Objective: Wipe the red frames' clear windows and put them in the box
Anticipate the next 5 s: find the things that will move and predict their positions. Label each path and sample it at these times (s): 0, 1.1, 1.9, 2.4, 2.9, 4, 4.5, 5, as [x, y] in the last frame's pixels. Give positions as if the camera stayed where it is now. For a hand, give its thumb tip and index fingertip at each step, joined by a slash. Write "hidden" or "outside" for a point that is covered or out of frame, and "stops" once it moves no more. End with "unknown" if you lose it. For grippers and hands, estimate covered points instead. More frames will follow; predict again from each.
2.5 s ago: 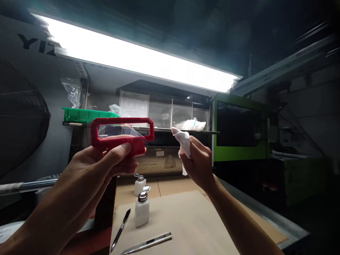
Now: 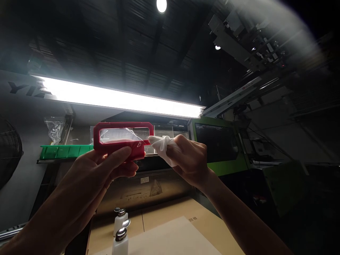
red frame with clear window: [124, 139] [124, 142] [126, 144] [126, 143] [126, 144] [127, 146] [130, 148] [124, 146]
white wiping cloth: [162, 147] [161, 151] [161, 152] [158, 145] [173, 161] [168, 180] [168, 189] [171, 176]
left hand: [136, 149]/[135, 144] [136, 149]/[134, 148] [137, 151]/[137, 152] [137, 152]/[137, 152] unknown
right hand: [164, 145]/[160, 148] [162, 150]/[157, 153] [160, 151]/[156, 152] [160, 144]/[153, 143] [162, 147]/[159, 151] [156, 153]/[153, 152] [164, 152]/[170, 161] [170, 148]/[173, 154]

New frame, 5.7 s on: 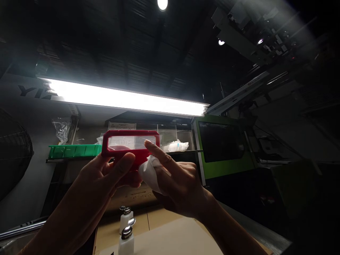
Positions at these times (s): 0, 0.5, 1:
red frame with clear window: [130, 147] [127, 150] [131, 154]
white wiping cloth: [150, 173] [187, 183] [182, 185]
left hand: [136, 155]/[138, 153] [131, 157]/[136, 162] [134, 161]/[137, 158]
right hand: [153, 179]/[146, 186] [177, 159]/[171, 161] [175, 161]/[173, 168]

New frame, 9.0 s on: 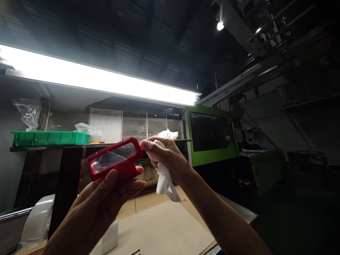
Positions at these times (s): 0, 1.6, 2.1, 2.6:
white wiping cloth: [164, 174] [157, 166] [157, 170] [161, 170]
right hand: [139, 145]/[143, 151] [140, 131]/[143, 138] [137, 126]/[142, 137] [140, 129]/[146, 140]

